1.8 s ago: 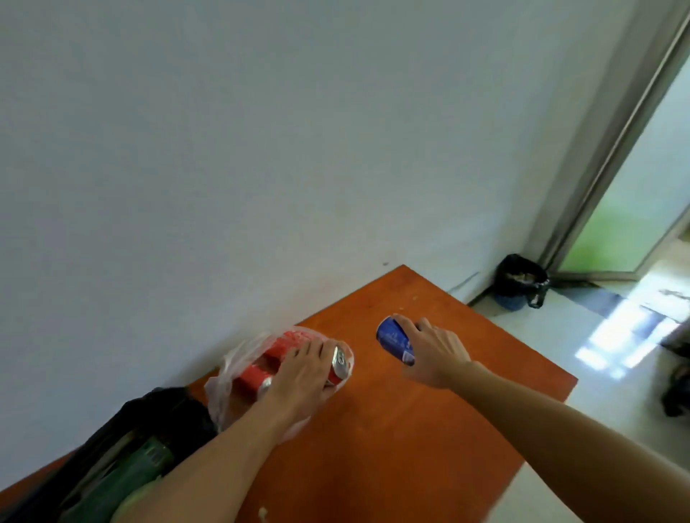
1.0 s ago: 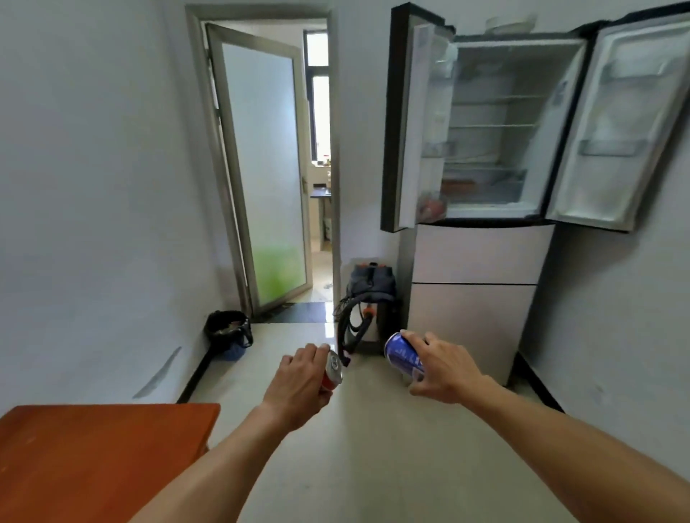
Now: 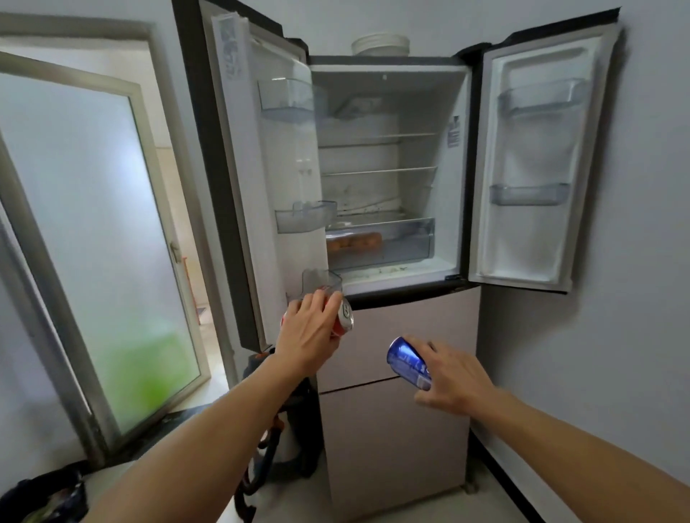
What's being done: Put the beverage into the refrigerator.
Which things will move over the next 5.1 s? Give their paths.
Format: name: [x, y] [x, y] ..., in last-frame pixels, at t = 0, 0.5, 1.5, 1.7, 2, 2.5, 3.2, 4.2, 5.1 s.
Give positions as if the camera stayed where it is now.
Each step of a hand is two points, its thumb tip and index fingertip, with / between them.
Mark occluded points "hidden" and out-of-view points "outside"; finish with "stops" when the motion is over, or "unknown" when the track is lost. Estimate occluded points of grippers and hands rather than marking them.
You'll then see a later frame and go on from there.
blue soda can: [410, 363] [388, 295] [354, 193] [319, 186] [303, 204] stops
red cola can: [336, 316] [324, 276] [302, 286] stops
left hand: [340, 335]/[338, 294] [339, 277]/[325, 254] [336, 252]/[330, 254] [310, 230]/[307, 216] [279, 243]/[280, 217] [262, 249]/[267, 220] [219, 427]/[217, 419] unknown
right hand: [412, 388]/[406, 327] [394, 307]/[385, 269] [357, 203]/[352, 176] [320, 189]/[322, 165] [302, 205]/[302, 189] [300, 199]/[313, 179] [279, 343]/[275, 330] unknown

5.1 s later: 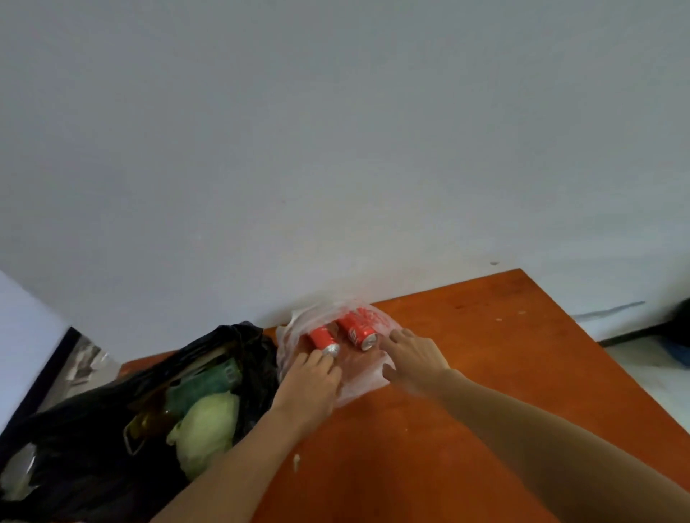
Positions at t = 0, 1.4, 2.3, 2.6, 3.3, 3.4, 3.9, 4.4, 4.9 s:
red cola can: [323, 341] [336, 327] outside hidden hidden hidden hidden hidden hidden
red cola can: [358, 329] [377, 295] hidden hidden hidden hidden hidden hidden hidden
left hand: [330, 396]/[330, 385] [337, 345]/[336, 307] outside unknown
right hand: [379, 362]/[376, 338] [370, 311]/[383, 303] unknown

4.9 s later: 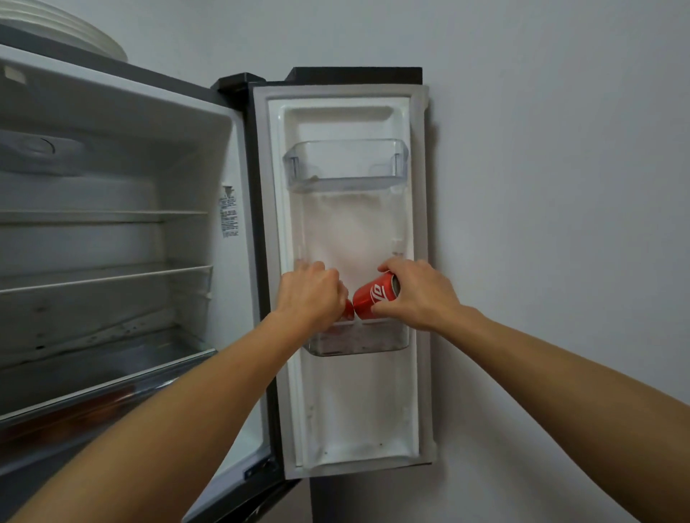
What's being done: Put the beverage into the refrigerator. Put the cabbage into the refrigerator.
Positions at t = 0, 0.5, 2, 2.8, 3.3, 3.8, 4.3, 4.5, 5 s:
red cola can: [343, 307] [328, 323] hidden hidden hidden hidden hidden hidden hidden
red cola can: [376, 294] [375, 321] hidden hidden hidden hidden hidden hidden hidden
left hand: [346, 273]/[329, 283] [331, 292]/[325, 269] unknown

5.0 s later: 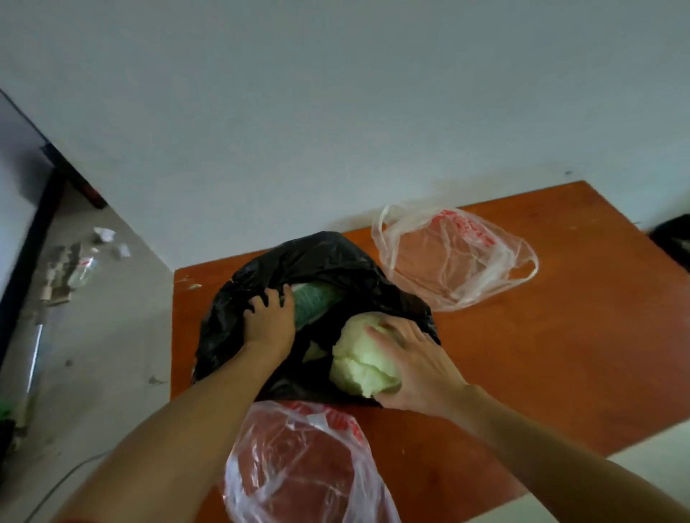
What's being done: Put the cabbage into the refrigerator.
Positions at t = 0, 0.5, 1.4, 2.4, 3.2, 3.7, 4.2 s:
pale green cabbage: [369, 355] [437, 382] [440, 437] outside hidden hidden hidden
black plastic bag: [307, 318] [327, 333] [336, 348] [336, 348] hidden hidden hidden
left hand: [286, 324]/[284, 282] [355, 333]/[352, 313] [440, 379]/[434, 392] unknown
right hand: [376, 395]/[366, 325] [438, 386]/[475, 369] [483, 421]/[481, 396] unknown

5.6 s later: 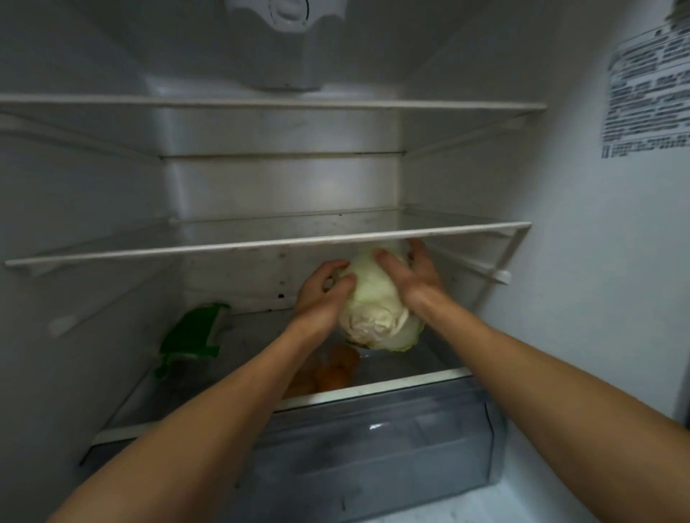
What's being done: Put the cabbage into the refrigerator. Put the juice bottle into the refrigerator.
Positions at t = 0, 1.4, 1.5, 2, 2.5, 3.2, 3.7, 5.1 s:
pale green cabbage: [379, 302] [376, 277] [377, 280] [394, 287] [394, 287] hidden hidden hidden
left hand: [347, 275]/[350, 262] [307, 355]/[290, 360] [304, 355]/[288, 357] [291, 483]/[273, 462] unknown
right hand: [371, 251]/[399, 240] [374, 287]/[408, 251] [383, 294]/[408, 261] [386, 448]/[388, 417] unknown

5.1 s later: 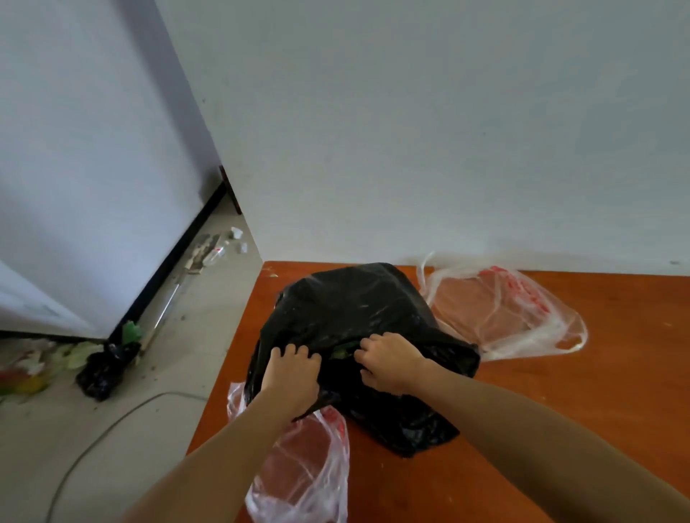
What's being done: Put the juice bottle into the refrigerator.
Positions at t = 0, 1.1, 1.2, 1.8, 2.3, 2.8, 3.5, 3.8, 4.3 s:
orange juice bottle: hidden [329, 316] [330, 306] [323, 288] [345, 309] [343, 308] [325, 324] [333, 312] [541, 458]
black plastic bag: [356, 345] [350, 330] stops
left hand: [314, 375]/[313, 356] [281, 350]/[288, 325] [280, 348]/[288, 328] [309, 247]/[309, 260] [295, 255]/[293, 274] [289, 263]/[290, 281] [276, 284]/[277, 305] [284, 262]/[284, 280] [480, 334]/[469, 355]
right hand: [359, 369]/[361, 356] [325, 338]/[327, 291] [323, 326]/[329, 282] [308, 314]/[329, 267] [403, 310]/[399, 312] [413, 320]/[408, 316] [377, 307]/[389, 313] [392, 304]/[412, 309] outside

